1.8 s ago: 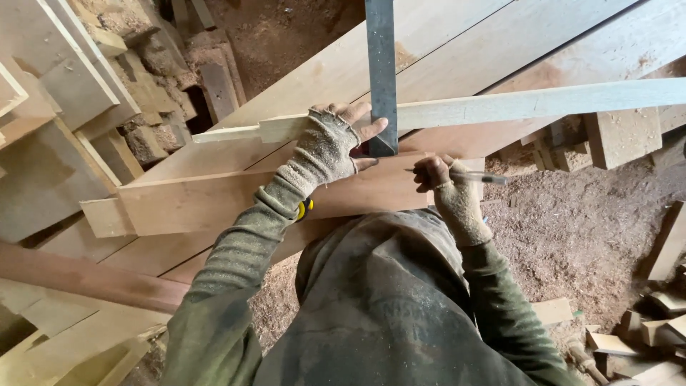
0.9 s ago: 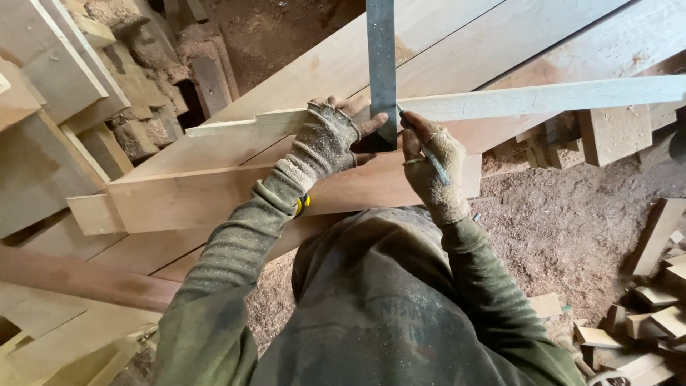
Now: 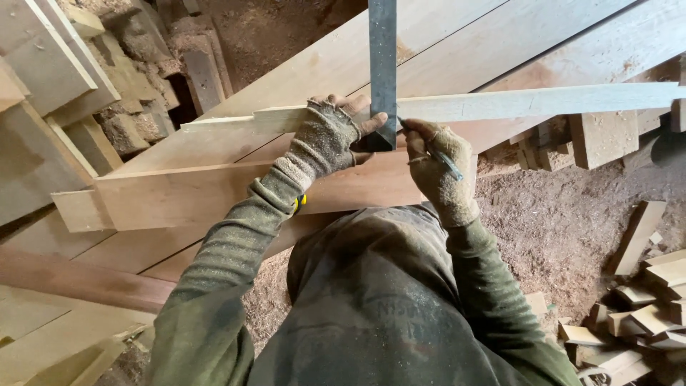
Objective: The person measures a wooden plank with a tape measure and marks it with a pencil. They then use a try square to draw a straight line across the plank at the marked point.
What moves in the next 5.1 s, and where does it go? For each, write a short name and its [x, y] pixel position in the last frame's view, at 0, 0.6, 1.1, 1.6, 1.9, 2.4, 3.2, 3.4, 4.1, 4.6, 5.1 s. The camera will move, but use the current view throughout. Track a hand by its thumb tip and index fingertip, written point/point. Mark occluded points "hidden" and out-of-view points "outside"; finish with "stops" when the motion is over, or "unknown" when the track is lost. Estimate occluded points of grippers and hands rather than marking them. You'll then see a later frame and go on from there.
metal try square: [383, 73] [410, 52] [509, 51] [512, 54] [515, 54] [517, 55] [518, 51] [520, 49] [516, 48] [528, 25] [518, 47]
blue marking pen: [435, 152] [449, 148] [543, 152] [550, 148] [547, 148] [609, 173] [585, 146] [579, 151] [591, 142] [570, 149] [497, 172]
left hand: [371, 160]/[384, 118] [397, 154]/[412, 114] [485, 148]/[504, 106] [489, 149]/[511, 109] [492, 149]/[516, 108] [499, 150]/[517, 109] [495, 152]/[514, 112] [497, 151]/[516, 110] [496, 149]/[514, 111] [491, 139]/[519, 97] [490, 92]/[514, 74]
right hand: [412, 129]/[403, 123] [424, 135]/[419, 130] [516, 130]/[510, 125] [523, 130]/[513, 124] [520, 131]/[511, 125] [592, 140]/[571, 131] [568, 119]/[563, 107] [561, 129]/[552, 121] [564, 118]/[566, 110] [543, 150]/[526, 154] [508, 199]/[474, 187]

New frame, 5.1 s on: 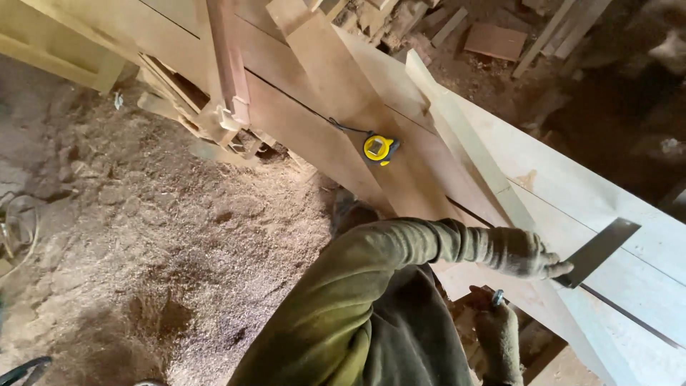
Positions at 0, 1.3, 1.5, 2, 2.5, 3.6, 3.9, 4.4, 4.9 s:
metal try square: [595, 254] [151, 231] [153, 211] [207, 143] [228, 164] [515, 209] [579, 258] [594, 258] [598, 254]
blue marking pen: [496, 298] [227, 133] [226, 122] [295, 192] [218, 116] [546, 370] [559, 385] [553, 368] [562, 373]
wide pale plank with tenon ends: [208, 48] [188, 34] [181, 20] [186, 94] [217, 120] [610, 343] [632, 374] [637, 365] [645, 371]
left hand: [548, 258]/[574, 264] [165, 230]/[164, 247] [160, 209]/[168, 219] [214, 138]/[220, 137] [236, 159]/[233, 147] [428, 267]/[459, 259] [487, 287]/[523, 288] [508, 283]/[535, 283] [509, 284]/[547, 285]
right hand: [483, 320]/[470, 291] [217, 136]/[236, 144] [219, 131]/[232, 136] [282, 189]/[280, 217] [204, 134]/[228, 120] [507, 343]/[554, 368] [529, 358]/outside [527, 353]/[581, 384] [535, 357]/[583, 382]

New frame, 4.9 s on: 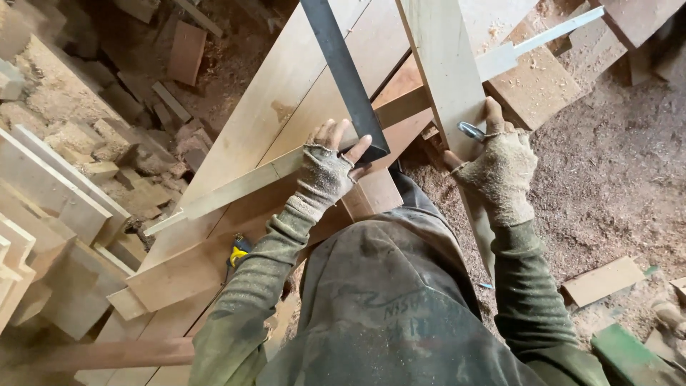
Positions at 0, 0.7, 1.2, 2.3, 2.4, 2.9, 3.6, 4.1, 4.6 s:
metal try square: [342, 75] [345, 74] [347, 78] [350, 85] [347, 83] [345, 80] [354, 90] [356, 89] [348, 80]
blue marking pen: [472, 131] [475, 129] [461, 144] [416, 142] [414, 142] [450, 123] [440, 111] [435, 108] [496, 103]
wide pale plank with tenon ends: [452, 80] [451, 74] [432, 82] [395, 97] [392, 98] [398, 99] stops
left hand: [373, 164]/[370, 136] [369, 165]/[373, 135] [370, 164]/[372, 135] [372, 165]/[369, 134] [370, 163]/[376, 119] [370, 165]/[383, 117] [372, 163]/[359, 105] [370, 149]/[376, 110] [367, 166]/[380, 120]
right hand: [450, 158]/[486, 108] [450, 158]/[485, 110] [433, 163]/[473, 113] [393, 164]/[432, 110] [390, 163]/[431, 110] [439, 131]/[441, 111] [416, 119]/[421, 94] [411, 116]/[414, 91] [471, 102]/[460, 92]

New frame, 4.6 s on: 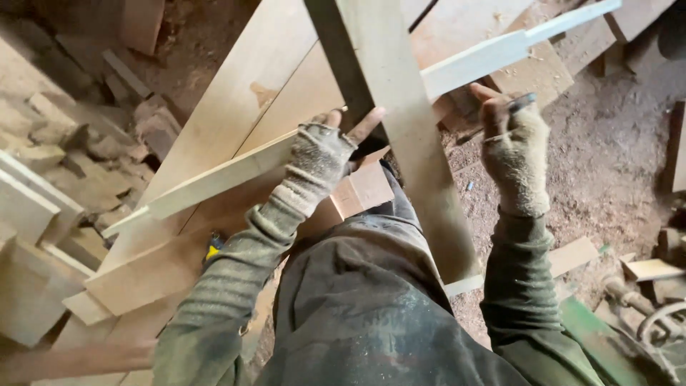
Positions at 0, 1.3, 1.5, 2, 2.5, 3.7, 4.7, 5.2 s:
metal try square: [343, 66] [331, 47] [332, 46] [331, 48] [338, 76] hidden [154, 313] hidden
blue marking pen: [512, 105] [479, 111] [488, 116] [480, 156] [520, 152] outside [329, 259] [436, 269]
wide pale plank with tenon ends: [401, 94] [385, 81] [387, 82] [395, 92] [440, 27] outside outside outside
yellow tape measure: [213, 249] [213, 249] [213, 249] [213, 249] [213, 249] [213, 249] [213, 249] [218, 263]
left hand: [362, 163]/[379, 114] [370, 159]/[381, 116] [369, 157]/[381, 116] [359, 152]/[377, 115] [359, 148]/[355, 125] unknown
right hand: [487, 103]/[472, 90] [457, 91]/[447, 89] [463, 97]/[454, 90] [453, 143]/[440, 140] [486, 145]/[494, 137] outside [333, 261]/[321, 255] [427, 263]/[428, 266]

